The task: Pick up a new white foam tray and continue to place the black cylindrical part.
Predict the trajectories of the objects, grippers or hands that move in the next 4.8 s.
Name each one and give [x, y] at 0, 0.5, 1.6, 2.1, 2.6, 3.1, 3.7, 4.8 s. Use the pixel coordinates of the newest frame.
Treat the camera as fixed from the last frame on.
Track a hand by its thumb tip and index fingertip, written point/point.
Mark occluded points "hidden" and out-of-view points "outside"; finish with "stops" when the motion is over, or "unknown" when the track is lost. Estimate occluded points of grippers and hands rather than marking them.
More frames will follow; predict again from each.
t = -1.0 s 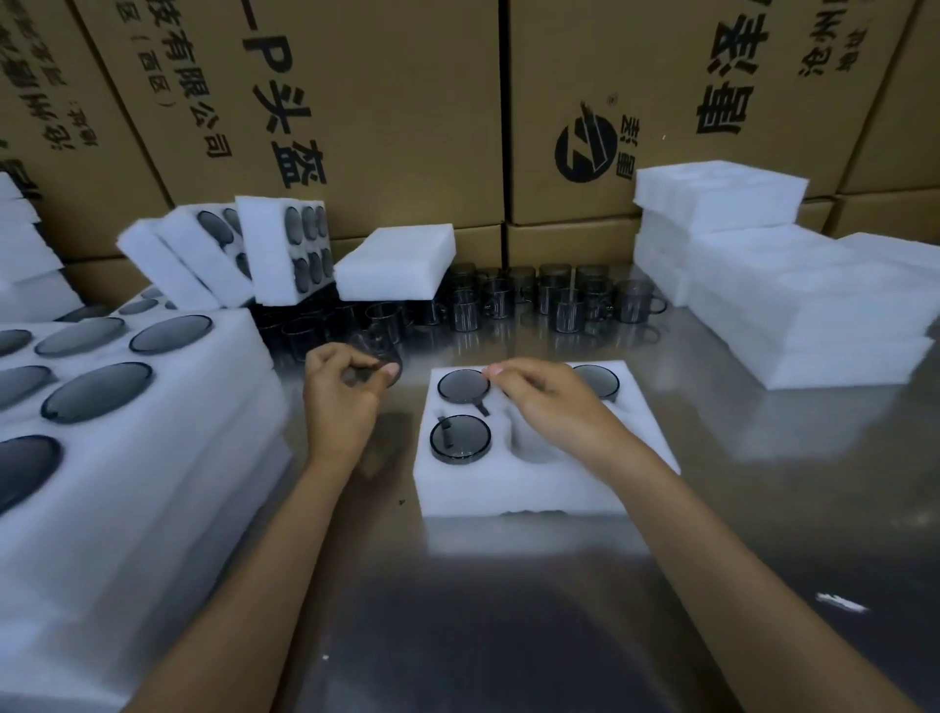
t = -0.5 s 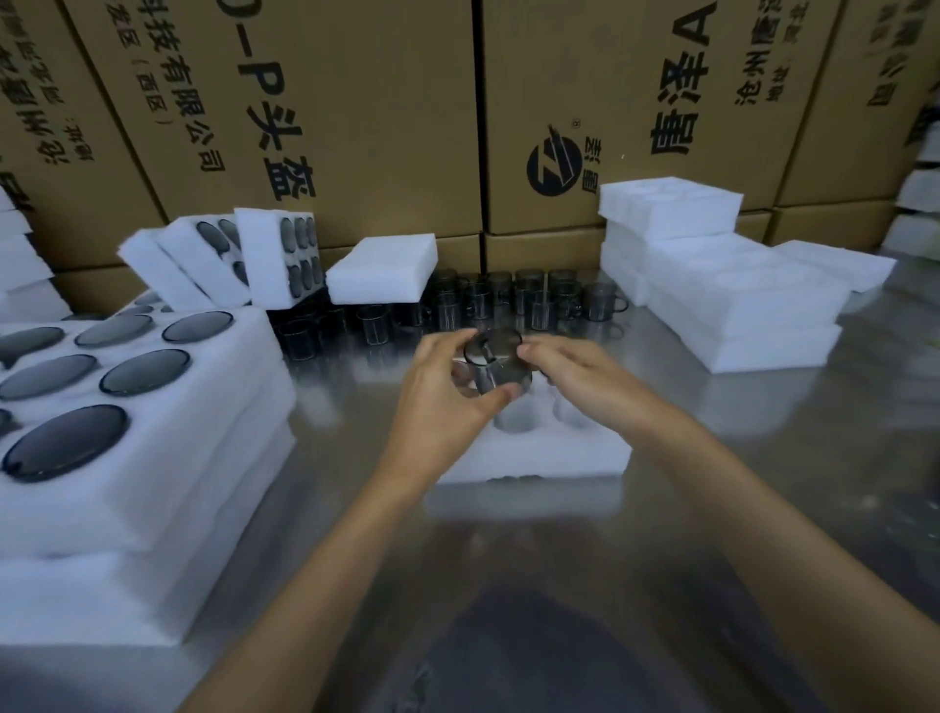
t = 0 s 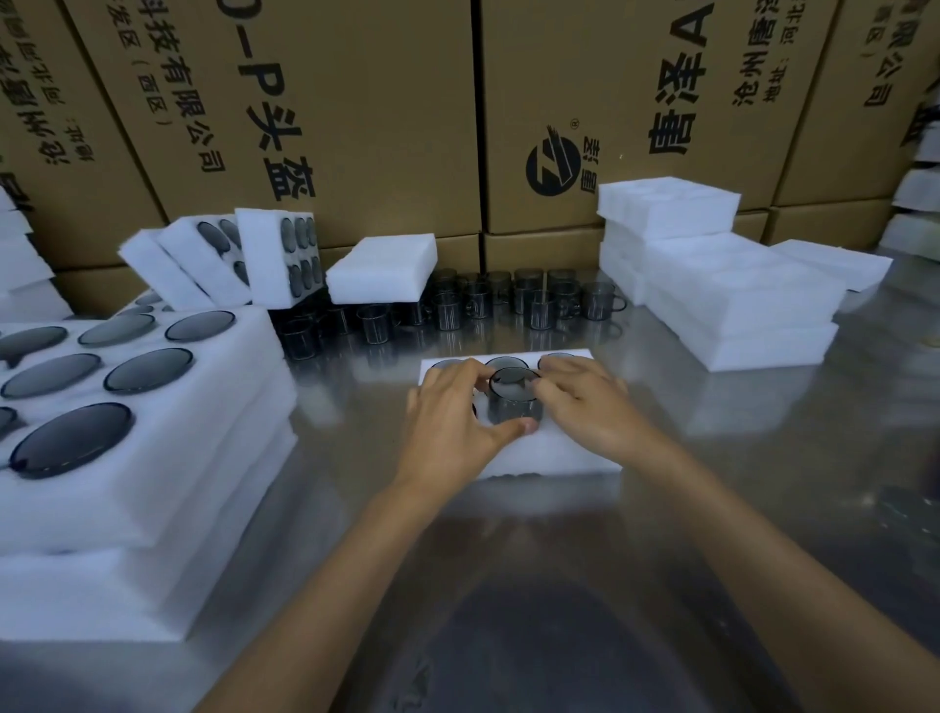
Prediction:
smoky black glass mug: [374, 323] [374, 323] [374, 323] [389, 337] [544, 312] [580, 389] [578, 398] [554, 419]
left hand: [536, 421]/[498, 382] [529, 420]/[497, 378] [373, 348]/[354, 315] [393, 341]/[395, 345] [573, 317]/[540, 281] [578, 402]/[573, 367] [585, 417]/[572, 377] [541, 408]/[542, 377]
right hand: [539, 380]/[520, 404] [525, 381]/[513, 362] [484, 375]/[480, 355] [486, 374]/[480, 351] [514, 346]/[527, 312] [562, 416]/[575, 377] [586, 390]/[565, 368] [564, 409]/[561, 378]

